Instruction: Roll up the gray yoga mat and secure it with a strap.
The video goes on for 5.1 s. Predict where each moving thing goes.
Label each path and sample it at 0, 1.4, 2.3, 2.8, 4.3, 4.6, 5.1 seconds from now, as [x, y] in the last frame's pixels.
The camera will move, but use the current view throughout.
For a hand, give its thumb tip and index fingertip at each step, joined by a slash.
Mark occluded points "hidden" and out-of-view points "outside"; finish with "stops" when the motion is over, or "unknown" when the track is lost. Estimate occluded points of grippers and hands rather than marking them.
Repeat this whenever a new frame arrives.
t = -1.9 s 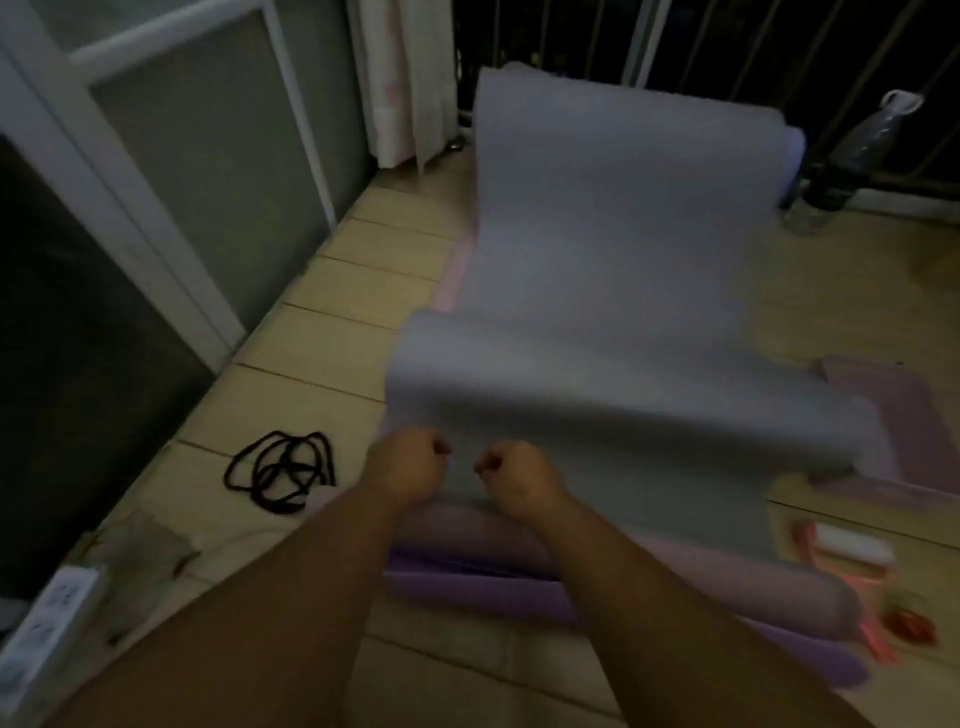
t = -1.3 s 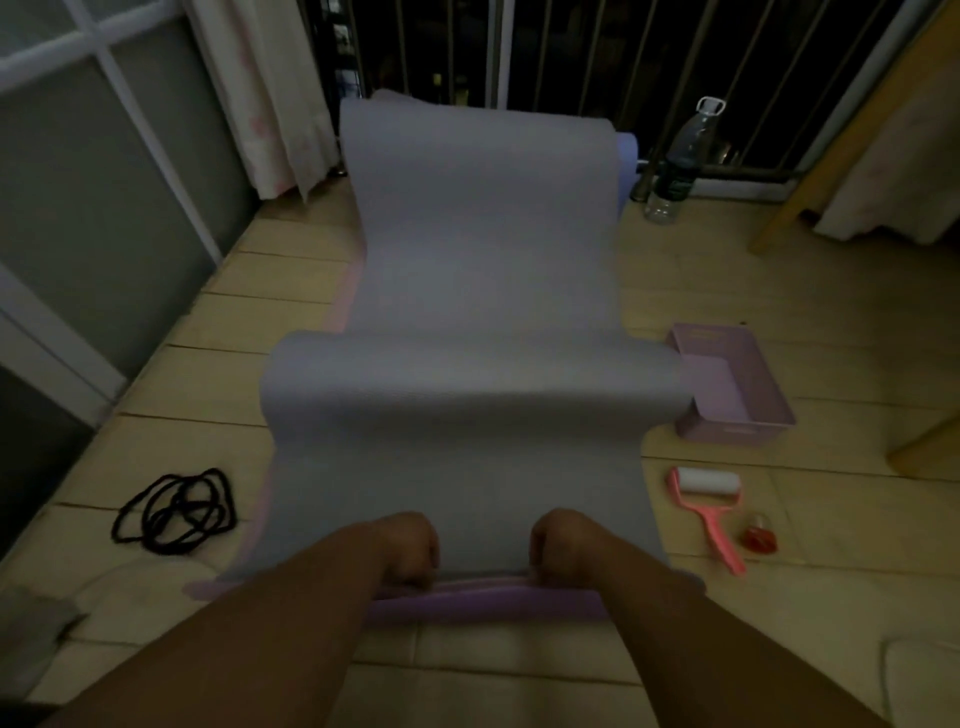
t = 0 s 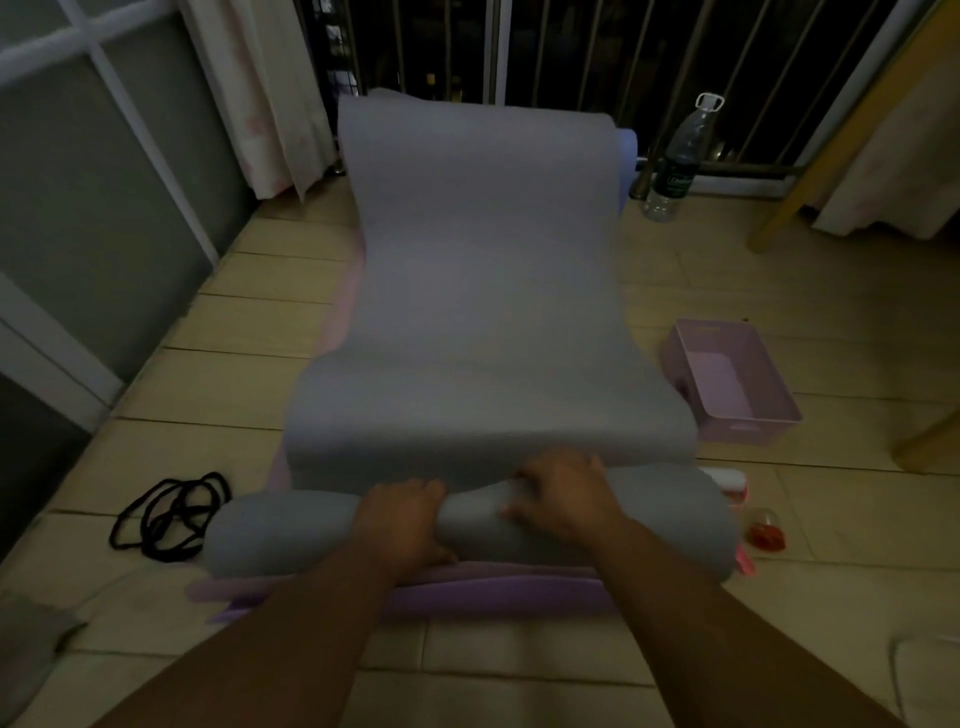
left hand: [456, 552]/[440, 496] [449, 549]/[445, 519] [464, 565]/[471, 511] [475, 542]/[447, 498] [455, 572]/[467, 497] [456, 584]/[457, 527] [473, 594]/[461, 528]
right hand: [501, 503]/[515, 470] [489, 545]/[485, 486] [491, 584]/[491, 522] [483, 535]/[485, 477] [490, 564]/[486, 496] [503, 587]/[482, 504] [489, 565]/[502, 532]

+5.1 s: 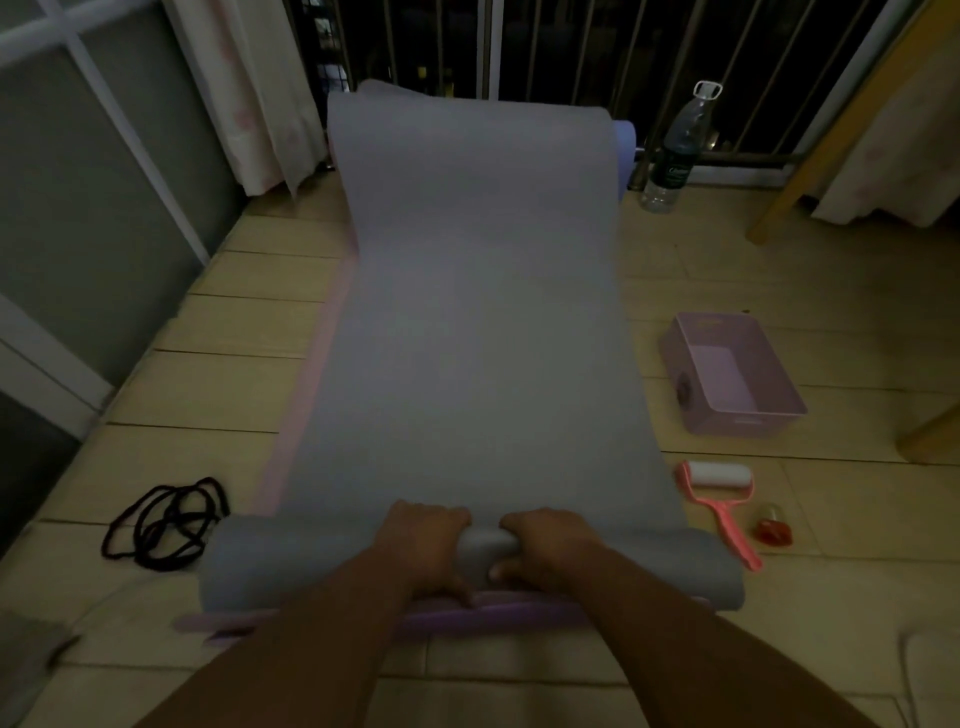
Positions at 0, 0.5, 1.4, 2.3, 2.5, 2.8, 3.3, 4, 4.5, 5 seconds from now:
left hand: [477, 600]/[464, 532] [482, 565]/[465, 527] [463, 588]/[457, 517] [433, 603]/[460, 509] [434, 652]/[442, 549] [452, 597]/[451, 514] [456, 588]/[457, 517] [468, 545]/[442, 507] [459, 555]/[447, 525] [434, 545]/[439, 503]
right hand: [493, 570]/[506, 535] [495, 574]/[490, 507] [507, 600]/[495, 513] [527, 593]/[508, 529] [515, 597]/[505, 527] [505, 582]/[504, 519] [523, 545]/[514, 524] [495, 542]/[508, 505] [491, 549]/[486, 512] [502, 543]/[492, 517]

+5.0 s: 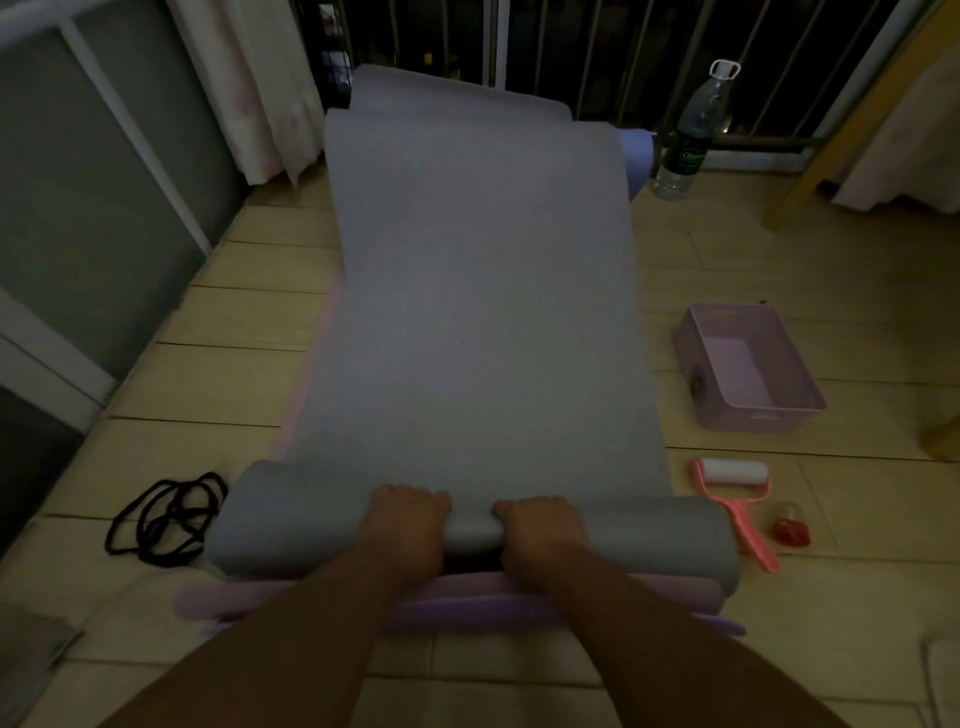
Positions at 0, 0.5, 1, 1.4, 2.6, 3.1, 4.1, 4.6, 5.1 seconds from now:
gray yoga mat: [483, 357] [482, 356] [479, 352] [482, 354] [476, 341] [468, 336] [493, 410] [481, 417] [481, 406]
left hand: [439, 544]/[444, 501] [436, 569]/[450, 507] [449, 559]/[452, 501] [448, 562]/[454, 485] [446, 570]/[452, 474] [443, 583]/[428, 502] [438, 521]/[431, 494] [452, 555]/[453, 485] [453, 542]/[450, 494]
right hand: [509, 544]/[499, 515] [515, 549]/[510, 492] [522, 556]/[504, 510] [518, 566]/[509, 492] [525, 537]/[518, 478] [521, 540]/[510, 477] [537, 520]/[520, 476] [514, 550]/[512, 488] [521, 532]/[510, 499]

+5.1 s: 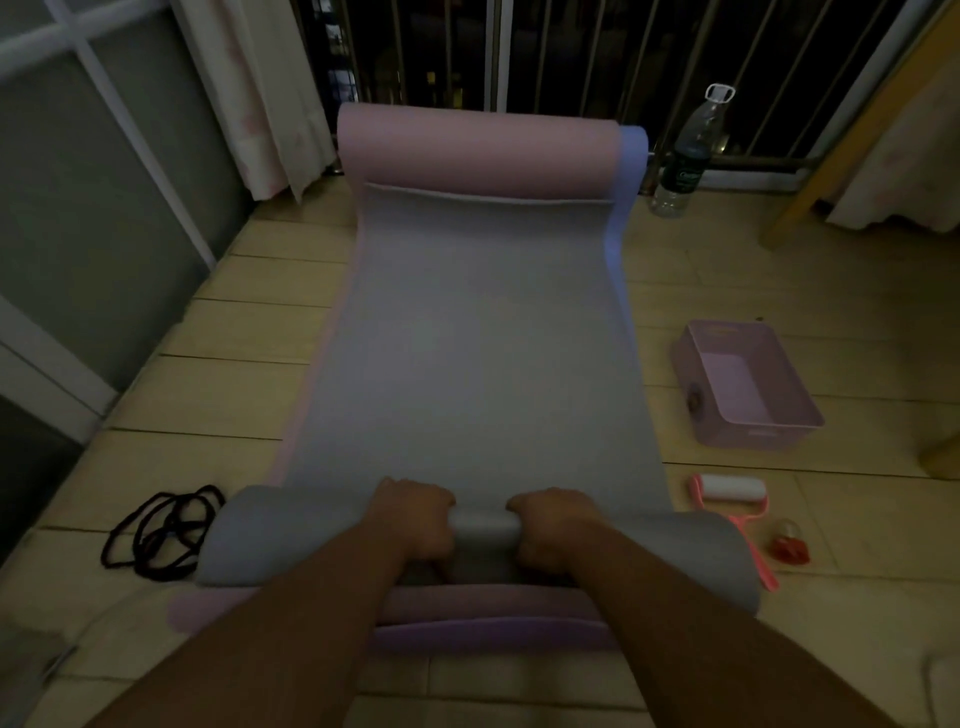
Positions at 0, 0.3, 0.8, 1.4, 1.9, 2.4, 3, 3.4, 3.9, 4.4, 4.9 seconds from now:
gray yoga mat: [480, 420] [481, 428] [483, 425] [482, 422] [479, 428] [480, 436] [480, 438] [479, 431] [475, 458] [477, 443] [479, 441]
left hand: [450, 557]/[448, 509] [461, 575]/[454, 501] [449, 568]/[451, 495] [456, 563]/[452, 508] [455, 578]/[456, 481] [454, 574]/[450, 490] [451, 591]/[452, 472] [445, 568]/[438, 478] [447, 593]/[457, 498] [457, 581]/[454, 476] [457, 558]/[454, 486]
right hand: [519, 548]/[508, 514] [510, 575]/[517, 503] [517, 568]/[512, 502] [515, 541]/[500, 485] [516, 577]/[505, 489] [523, 571]/[507, 497] [518, 581]/[520, 486] [524, 564]/[515, 497] [528, 591]/[514, 501] [506, 564]/[515, 490] [512, 550]/[507, 505]

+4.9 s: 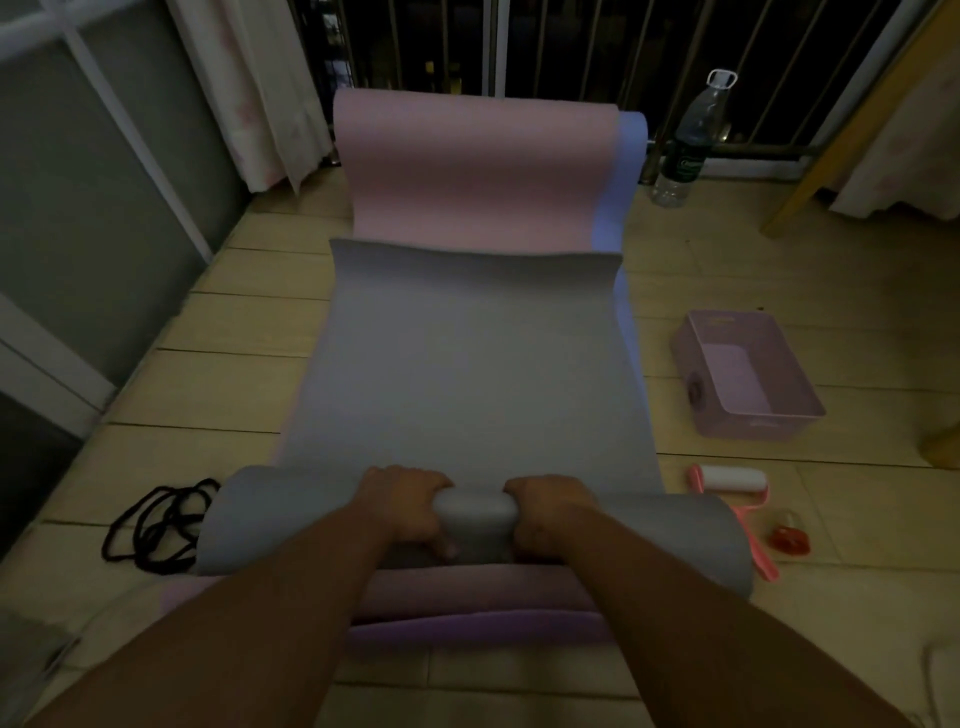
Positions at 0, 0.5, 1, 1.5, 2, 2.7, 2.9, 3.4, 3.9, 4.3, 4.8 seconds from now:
gray yoga mat: [477, 432] [476, 431] [476, 421] [476, 446] [477, 444] [478, 439] [478, 447] [481, 452] stops
left hand: [456, 550]/[453, 478] [454, 557]/[455, 458] [447, 544]/[448, 467] [460, 584]/[448, 481] [465, 558]/[457, 468] [449, 539]/[457, 464] [450, 547]/[462, 463] [469, 553]/[462, 455] [451, 544]/[451, 445] [443, 533]/[450, 471] [454, 529]/[456, 442]
right hand: [511, 541]/[506, 497] [503, 531]/[515, 467] [522, 525]/[511, 485] [517, 557]/[513, 492] [514, 549]/[511, 476] [509, 547]/[515, 478] [520, 538]/[516, 496] [504, 550]/[509, 468] [501, 559]/[511, 456] [520, 527]/[505, 477] [506, 515]/[508, 451]

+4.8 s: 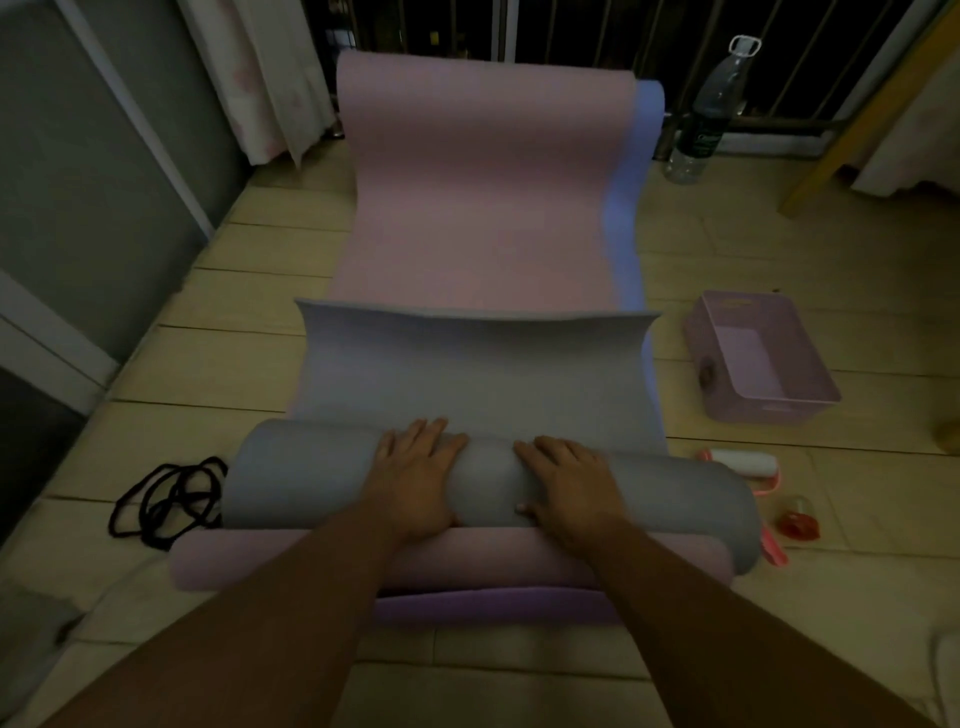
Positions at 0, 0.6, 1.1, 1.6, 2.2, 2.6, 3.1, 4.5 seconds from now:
gray yoga mat: [489, 438] [490, 444] [488, 467] [486, 466] [484, 472] [485, 478] [484, 474] [492, 467]
left hand: [461, 511]/[463, 424] [459, 529]/[462, 433] [462, 536]/[470, 450] [463, 537]/[462, 434] [475, 537]/[471, 448] [468, 564]/[453, 450] [462, 556]/[453, 445] [461, 520]/[458, 407]
right hand: [514, 498]/[516, 433] [517, 526]/[513, 450] [513, 543]/[515, 454] [507, 532]/[525, 443] [530, 523]/[519, 451] [511, 525]/[520, 441] [520, 530]/[514, 445] [525, 514]/[530, 431]

